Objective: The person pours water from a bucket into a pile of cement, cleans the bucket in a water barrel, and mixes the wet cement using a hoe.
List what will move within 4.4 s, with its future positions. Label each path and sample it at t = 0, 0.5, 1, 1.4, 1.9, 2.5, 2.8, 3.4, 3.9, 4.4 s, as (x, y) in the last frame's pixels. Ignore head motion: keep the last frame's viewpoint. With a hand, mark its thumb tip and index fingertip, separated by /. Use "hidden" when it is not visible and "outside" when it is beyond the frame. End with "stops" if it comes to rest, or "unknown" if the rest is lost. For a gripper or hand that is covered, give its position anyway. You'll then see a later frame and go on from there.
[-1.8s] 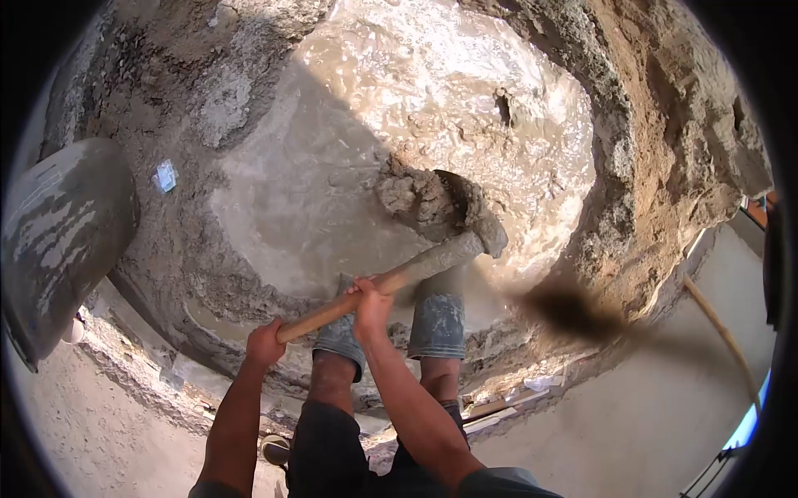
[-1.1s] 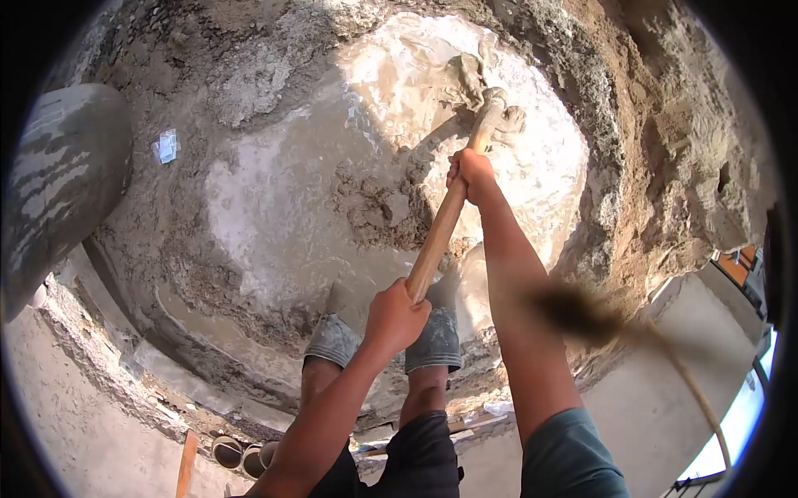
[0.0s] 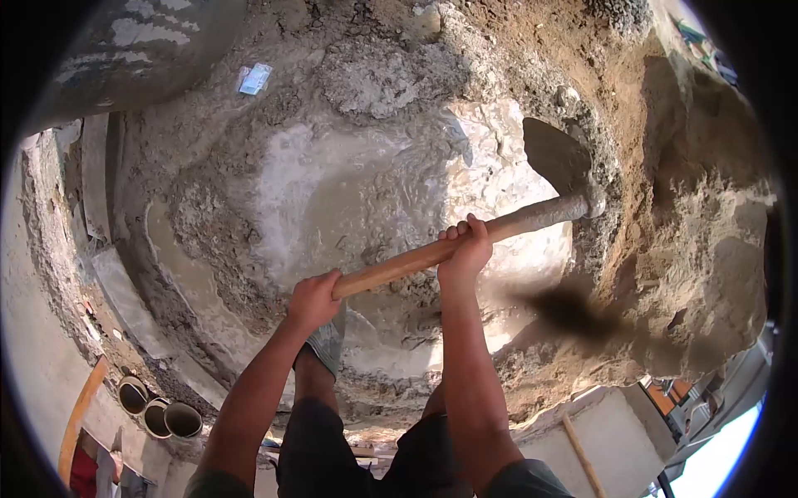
wooden-handled hoe: (480, 233) (456, 220) (462, 292) (521, 270) (402, 221) (443, 261) (475, 281) (377, 190) (375, 237) (448, 267)
left hand: (338, 296)/(338, 280) (477, 332)/(466, 333) (496, 384)/(487, 384) (478, 369)/(471, 370) (412, 312)/(404, 308) (482, 355)/(478, 354) (499, 368)/(492, 366) (429, 277)/(421, 277) (449, 322)/(444, 326) (519, 337)/(515, 341)
right hand: (472, 217)/(470, 225) (444, 205)/(443, 213) (459, 306)/(462, 307) (482, 320)/(484, 320) (391, 206)/(390, 211) (434, 264)/(436, 266) (464, 316)/(468, 316) (353, 196)/(359, 197) (366, 226)/(367, 230) (443, 277)/(446, 279)

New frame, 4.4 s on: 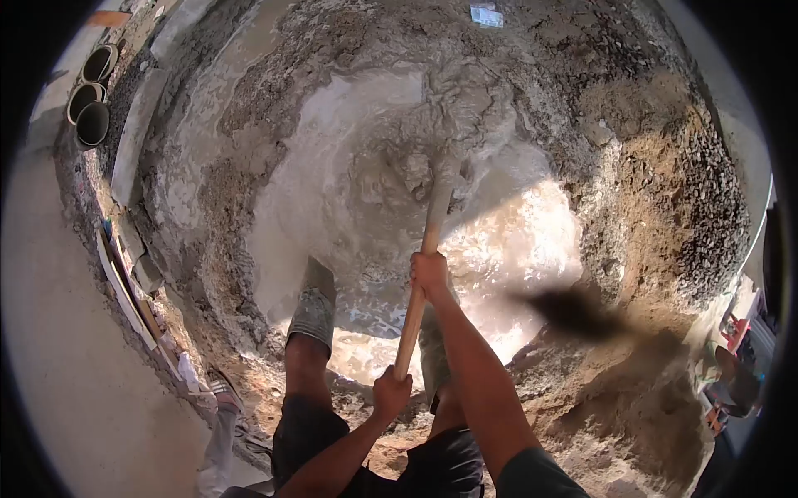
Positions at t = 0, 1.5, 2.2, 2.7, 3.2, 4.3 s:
wooden-handled hoe: (428, 255) (378, 162) (457, 298) (349, 106) (324, 160) (396, 227)
left hand: (409, 378)/(399, 378) (387, 276)/(383, 285) (400, 393)/(395, 390) (354, 224)/(352, 219) (347, 269)/(342, 274) (412, 350)/(401, 347)
right hand: (412, 259)/(412, 263) (383, 142)/(383, 148) (400, 324)/(408, 320) (339, 79)/(341, 82) (322, 137)/(322, 142) (343, 275)/(351, 271)

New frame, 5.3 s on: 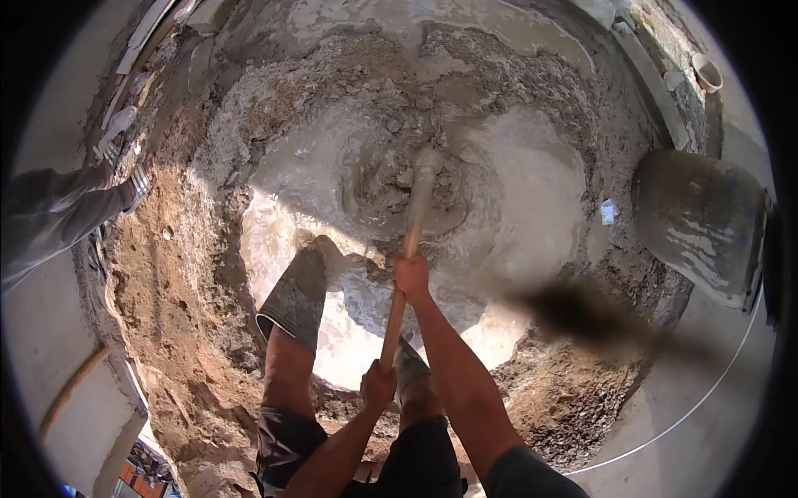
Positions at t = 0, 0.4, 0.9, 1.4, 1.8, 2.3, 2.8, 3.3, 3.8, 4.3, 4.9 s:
wooden-handled hoe: (409, 255) (417, 324) (389, 164) (342, 172) (363, 171) (394, 180) (395, 199) (394, 259) (404, 252) (327, 186) (333, 232)
left hand: (395, 369)/(384, 369) (374, 416)/(370, 415) (350, 284)/(339, 280) (341, 282)/(339, 293) (377, 287)/(370, 295) (436, 283)/(429, 289) (422, 301)/(413, 304) (381, 353)/(379, 350) (393, 355)/(387, 348) (349, 294)/(343, 289) (382, 335)/(380, 337)
right hand: (395, 259)/(398, 262) (385, 346)/(393, 345) (368, 159)/(371, 162) (342, 153)/(345, 163) (359, 160)/(361, 169) (380, 166)/(385, 172) (380, 188)/(386, 188) (361, 264)/(369, 267) (369, 259)/(377, 258) (291, 203)/(298, 203) (318, 217)/(321, 220)

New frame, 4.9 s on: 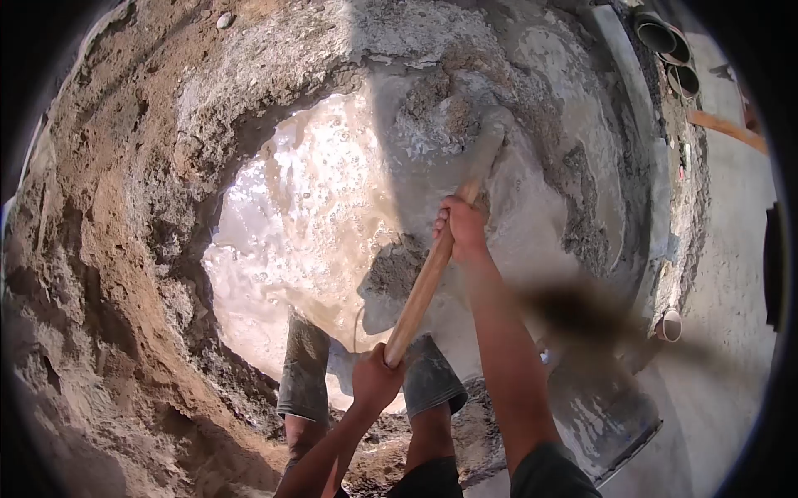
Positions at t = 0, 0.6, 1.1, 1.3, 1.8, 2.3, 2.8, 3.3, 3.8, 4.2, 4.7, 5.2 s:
wooden-handled hoe: (449, 230) (454, 134) (426, 270) (435, 322) (406, 252) (372, 262) (374, 282) (430, 160) (357, 216) (440, 322) (413, 262) (274, 267)
left hand: (400, 358)/(389, 356) (391, 269)/(381, 266) (404, 401)/(396, 396) (388, 422)/(380, 415) (382, 385)/(364, 378) (397, 407)/(386, 403) (380, 406)/(364, 397) (362, 318)/(348, 306) (397, 367)/(389, 362) (450, 410)/(440, 406) (389, 365)/(379, 358) (352, 373)/(350, 366)
right hand: (443, 200)/(442, 205) (455, 87)/(458, 92) (409, 264)/(412, 268) (410, 324)/(416, 324) (401, 205)/(404, 206) (358, 206)/(366, 213) (362, 245)/(366, 248) (396, 145)/(405, 155) (338, 190)/(341, 198) (422, 314)/(427, 316) (367, 269)/(380, 267) (253, 230)/(257, 233)

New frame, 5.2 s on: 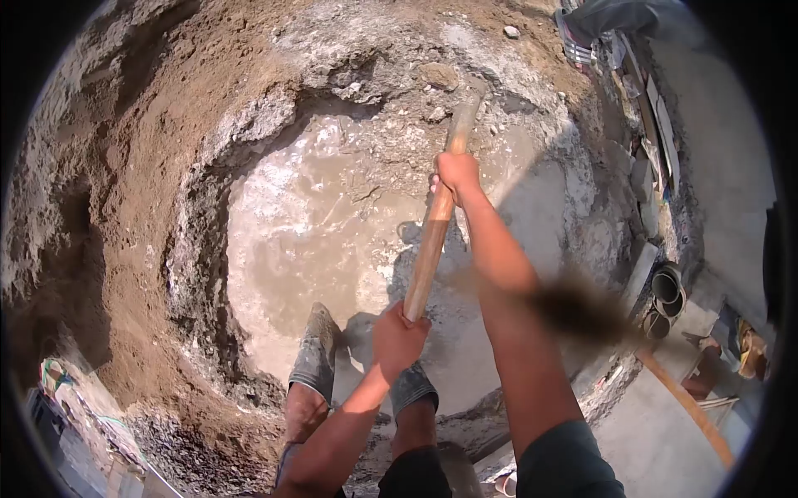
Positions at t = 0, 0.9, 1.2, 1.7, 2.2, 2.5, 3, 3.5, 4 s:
wooden-handled hoe: (444, 199) (544, 211) (363, 174) (411, 280) (385, 145) (328, 211) (396, 330) (335, 181) (403, 303)
left hand: (422, 322)/(413, 317) (400, 314)/(394, 301) (342, 296)/(335, 292) (402, 400)/(392, 394) (349, 302)/(341, 294) (339, 344)/(333, 339) (388, 446)/(380, 438) (343, 309)/(337, 308) (410, 428)/(399, 424)
right hand: (439, 161)/(436, 165) (516, 197)/(525, 201) (364, 137)/(363, 142) (397, 264)/(401, 269) (369, 112)/(371, 116) (323, 175)/(322, 179) (369, 329)/(375, 325) (325, 147)/(326, 151) (383, 298)/(389, 299)

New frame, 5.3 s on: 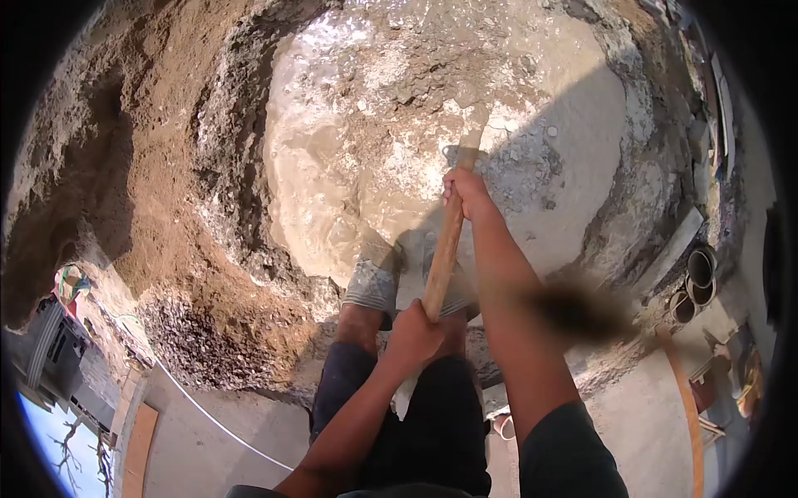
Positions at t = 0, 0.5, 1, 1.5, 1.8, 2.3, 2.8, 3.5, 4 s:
wooden-handled hoe: (455, 205) (438, 203) (435, 205) (431, 213) (414, 225) (497, 238) (421, 260) (418, 270) (548, 274)
left hand: (437, 318)/(422, 313) (402, 312)/(394, 302) (403, 316)/(390, 307) (386, 325)/(381, 311) (354, 312)/(349, 310) (396, 291)/(392, 280) (345, 339)/(338, 334) (347, 347)/(338, 342) (430, 317)/(426, 306)
right hand: (445, 175)/(447, 178) (436, 168)/(436, 173) (434, 166)/(435, 171) (423, 182)/(425, 192) (404, 212)/(405, 220) (505, 209)/(506, 221) (414, 237)/(418, 243) (420, 240)/(427, 248) (567, 265)/(560, 269)

